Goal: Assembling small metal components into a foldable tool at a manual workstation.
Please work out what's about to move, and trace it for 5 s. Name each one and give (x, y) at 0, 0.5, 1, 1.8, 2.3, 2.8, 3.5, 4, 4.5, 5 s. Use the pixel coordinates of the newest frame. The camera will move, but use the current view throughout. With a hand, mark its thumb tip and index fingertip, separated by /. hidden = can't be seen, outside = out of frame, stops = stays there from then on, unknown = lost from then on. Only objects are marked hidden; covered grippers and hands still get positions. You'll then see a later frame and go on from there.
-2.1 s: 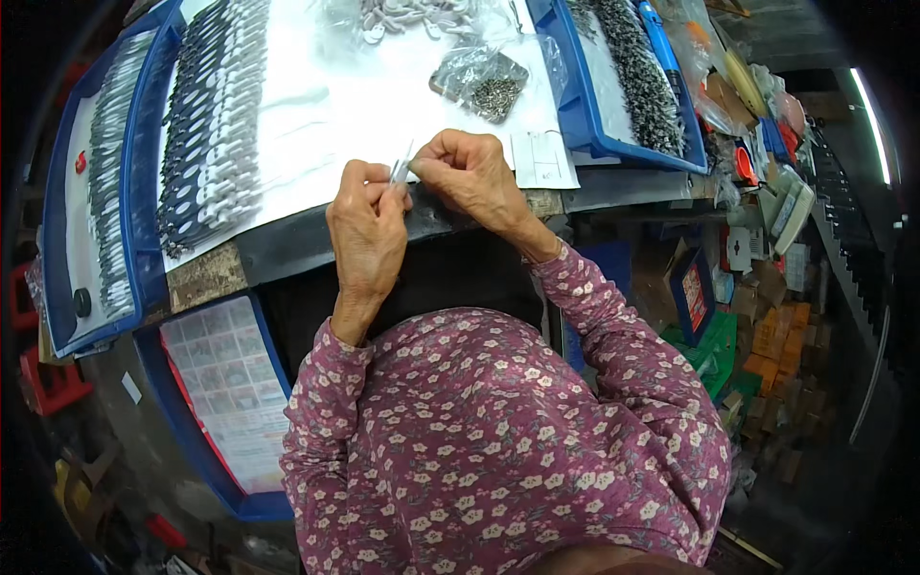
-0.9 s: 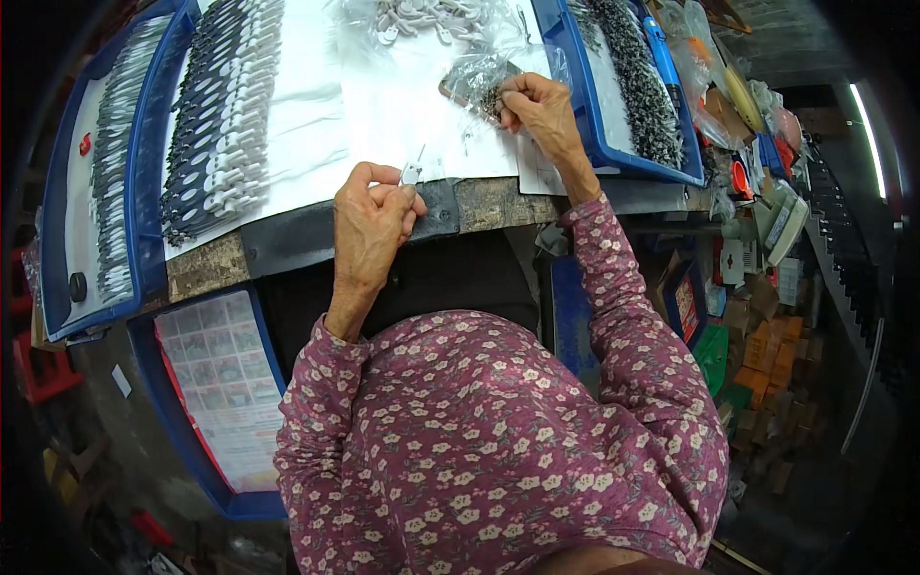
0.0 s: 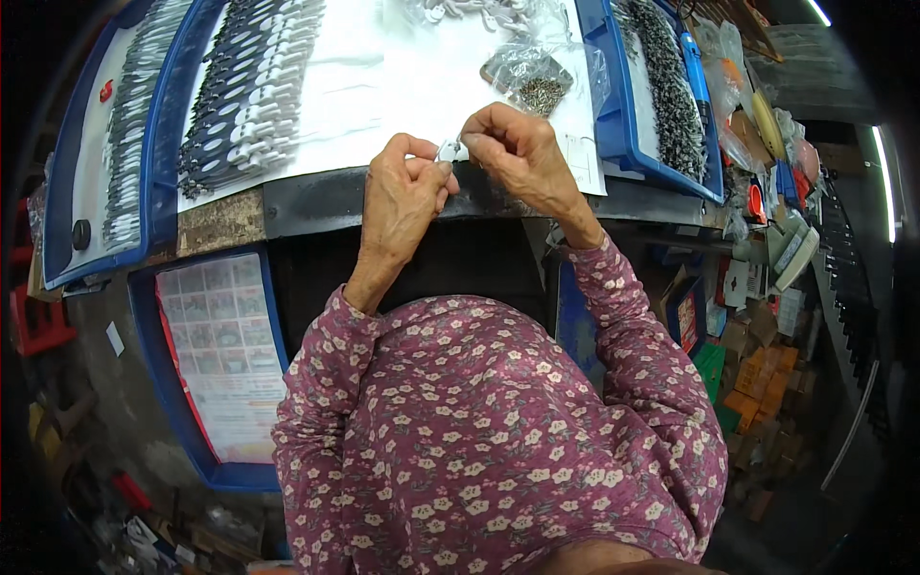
metal folding tool with white plastic tip: (447, 151) (447, 155) (452, 158) (438, 169) (454, 173) (452, 185) (387, 177) (259, 144) (216, 166) (209, 169)
left hand: (445, 163)/(438, 160) (448, 166)/(442, 164) (449, 169)/(443, 167) (443, 178)/(438, 174) (452, 170)/(446, 186) (454, 172)/(449, 190) (400, 182)/(400, 169) (159, 133)/(163, 115) (125, 184)/(129, 170) (127, 188)/(132, 172)
right hand: (470, 138)/(468, 141) (466, 148)/(470, 147) (468, 150)/(474, 150) (453, 150)/(439, 153) (470, 154)/(452, 162) (468, 157)/(457, 163) (428, 179)/(393, 166) (322, 128)/(313, 114) (259, 154)/(244, 139) (255, 149)/(239, 137)

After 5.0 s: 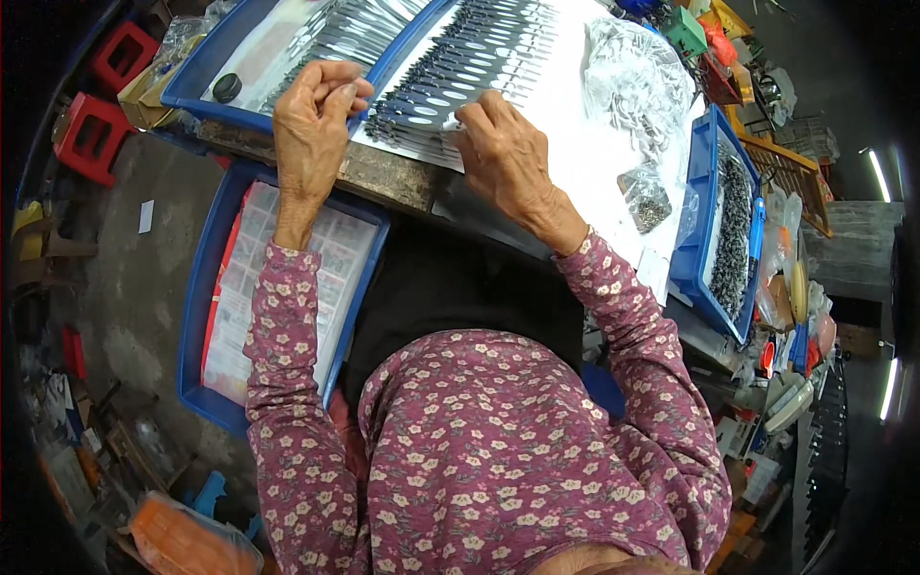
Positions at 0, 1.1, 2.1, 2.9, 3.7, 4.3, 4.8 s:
silver metal blade strip: hidden hidden hidden (307, 20) (604, 183) (585, 190) (563, 216)
dark metal strip with hole: hidden hidden hidden hidden (761, 185) (602, 201) (585, 221)
left hand: (348, 82)/(360, 74) (304, 87)/(316, 73) (282, 87)/(307, 68) (271, 33)/(278, 20) (568, 164)/(580, 154) (588, 196)/(596, 161) (581, 193)/(574, 187)
right hand: (463, 139)/(465, 122) (614, 216)/(622, 214) (686, 240)/(690, 240) (697, 186)/(702, 180) (748, 187)/(749, 188) (598, 216)/(597, 212) (583, 219)/(585, 209)

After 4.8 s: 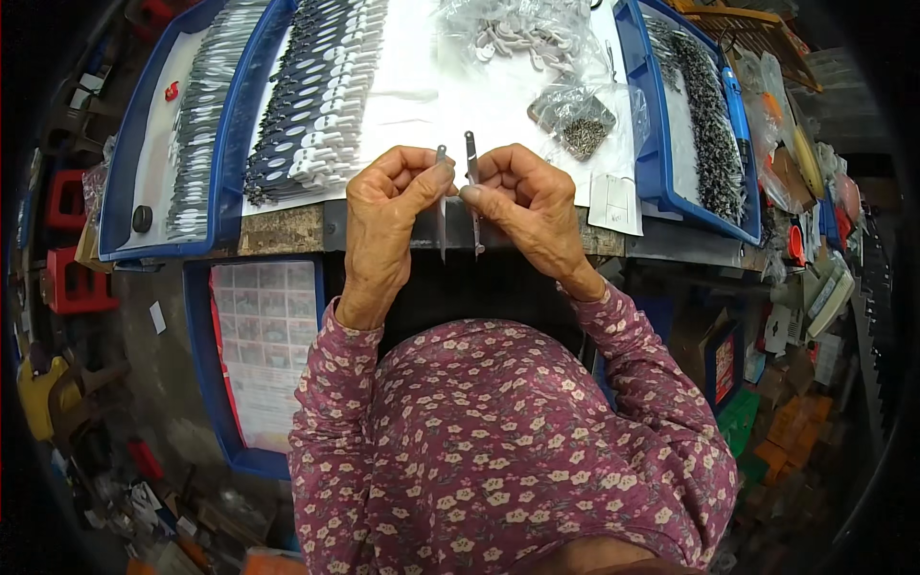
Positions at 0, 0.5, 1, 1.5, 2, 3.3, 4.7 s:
silver metal blade strip: (441, 201) (452, 214) (454, 219) (452, 228) (456, 226) (477, 190) (454, 193)
dark metal strip with hole: (474, 193) (462, 213) (462, 219) (459, 227) (459, 231) (483, 188) (459, 195)
left hand: (448, 167)/(444, 161) (453, 171)/(448, 173) (455, 172)/(448, 178) (453, 182)/(454, 188) (472, 196)/(473, 200) (474, 201)/(466, 191) (465, 198)/(456, 190)
right hand: (467, 194)/(471, 177) (456, 203)/(456, 158) (456, 204)/(454, 164) (472, 185)/(454, 165) (480, 194)/(472, 182) (511, 61)/(514, 49) (509, 165)/(492, 150)

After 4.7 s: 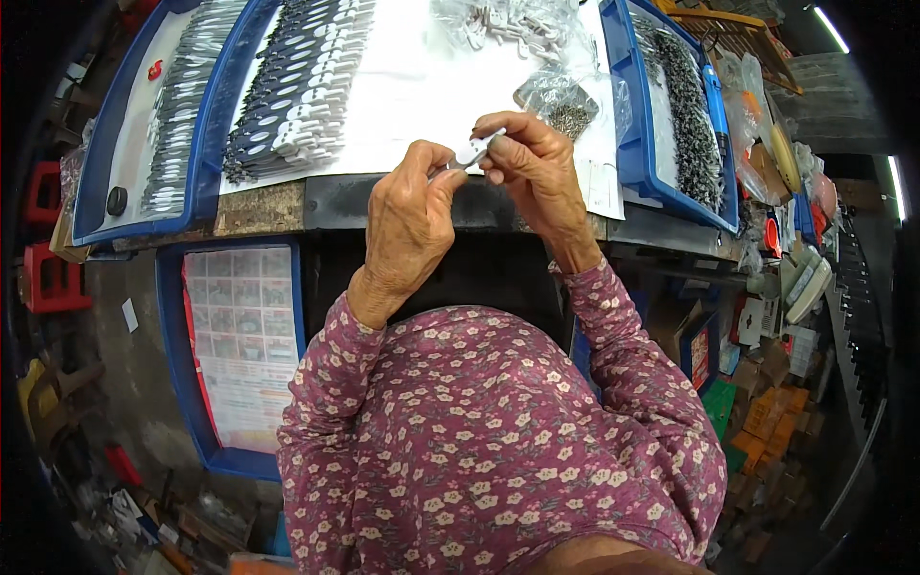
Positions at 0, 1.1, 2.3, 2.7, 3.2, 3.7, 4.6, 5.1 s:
silver metal blade strip: (443, 167) (409, 272) (410, 268) (416, 251) (424, 214) (435, 208) (455, 160) (451, 157)
white plastic tip piece: (477, 148) (459, 257) (457, 256) (468, 237) (451, 203) (461, 194) (464, 148) (459, 146)
left hand: (453, 172)/(445, 164) (452, 268)/(445, 256) (442, 265)/(441, 257) (453, 245)/(453, 235) (436, 215)/(437, 210) (451, 207)/(449, 203) (462, 160)/(456, 153) (458, 162)/(449, 154)
right hand: (498, 141)/(481, 126) (466, 269)/(461, 251) (462, 268)/(452, 245) (486, 239)/(473, 223) (561, 118)/(562, 115) (562, 120)/(564, 123) (494, 143)/(488, 144) (479, 150)/(480, 147)

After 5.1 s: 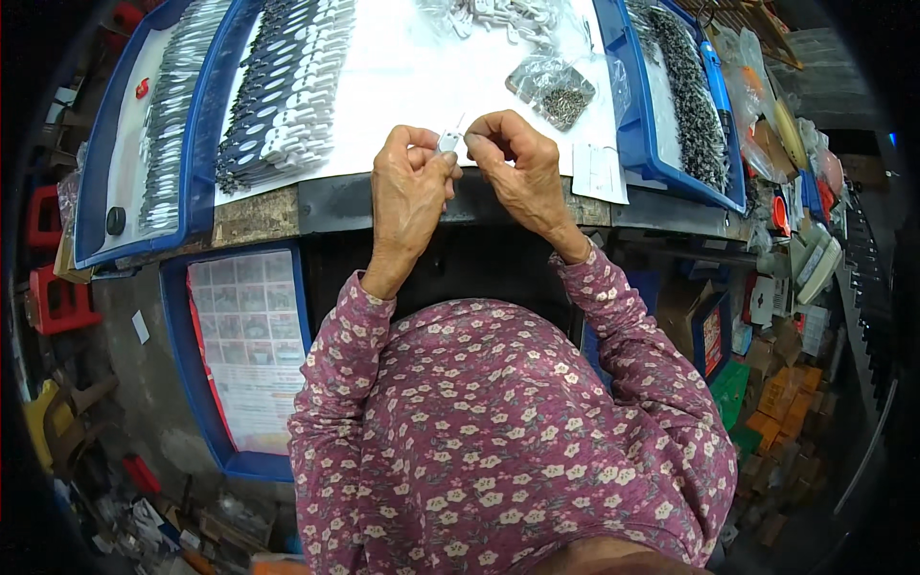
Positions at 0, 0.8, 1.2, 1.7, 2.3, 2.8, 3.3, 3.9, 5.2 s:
silver metal blade strip: (443, 151) (442, 162) (450, 166) (449, 166) (456, 158) (445, 158) (447, 157) (447, 166) (438, 192)
white plastic tip piece: (450, 139) (452, 148) (460, 153) (458, 154) (464, 146) (452, 150) (453, 148) (457, 154) (457, 160)
tiny metal pin: hidden hidden hidden hidden (526, 108) (459, 144) (461, 144) hidden hidden
left hand: (449, 156)/(440, 148) (446, 160)/(439, 152) (459, 167)/(453, 160) (457, 167)/(450, 161) (466, 160)/(456, 153) (457, 161)/(447, 154) (453, 160)/(443, 154) (449, 165)/(444, 154) (451, 159)/(449, 174)
right hand: (471, 142)/(472, 139) (472, 147)/(473, 156) (550, 106)/(547, 107) (553, 101)/(555, 101) (537, 108)/(529, 107) (470, 145)/(469, 139) (469, 146)/(470, 140) (472, 154)/(477, 147) (464, 145)/(453, 150)

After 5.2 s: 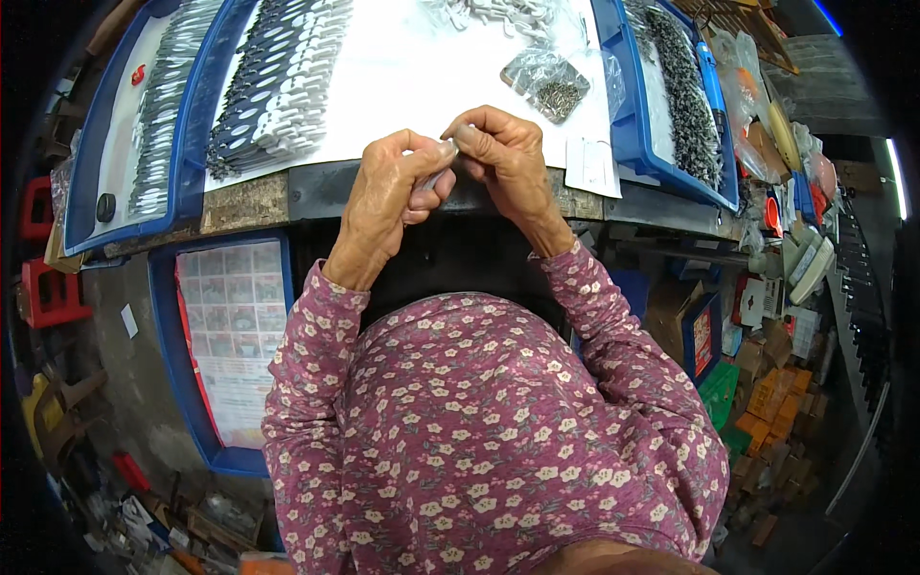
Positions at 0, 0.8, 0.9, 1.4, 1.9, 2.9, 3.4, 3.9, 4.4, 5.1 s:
silver metal blade strip: (430, 178) (423, 184) (421, 180) (372, 146) outside outside hidden hidden hidden hidden
white plastic tip piece: (450, 147) (448, 149) (439, 147) (384, 134) outside outside hidden hidden hidden hidden
left hand: (444, 144)/(442, 160) (444, 145)/(435, 163) (440, 149)/(430, 165) (375, 135)/(380, 118) (170, 113)/(171, 95) (174, 134)/(178, 124) (165, 123)/(170, 113) (148, 168)/(151, 153) (153, 172)/(151, 169) (121, 182)/(119, 187)
right hand: (457, 131)/(446, 136) (459, 134)/(448, 140) (453, 140)/(441, 143) (403, 140)/(376, 118) outside outside outside (470, 22)/(462, 15) (535, 123)/(528, 115) (656, 70)/(649, 67)

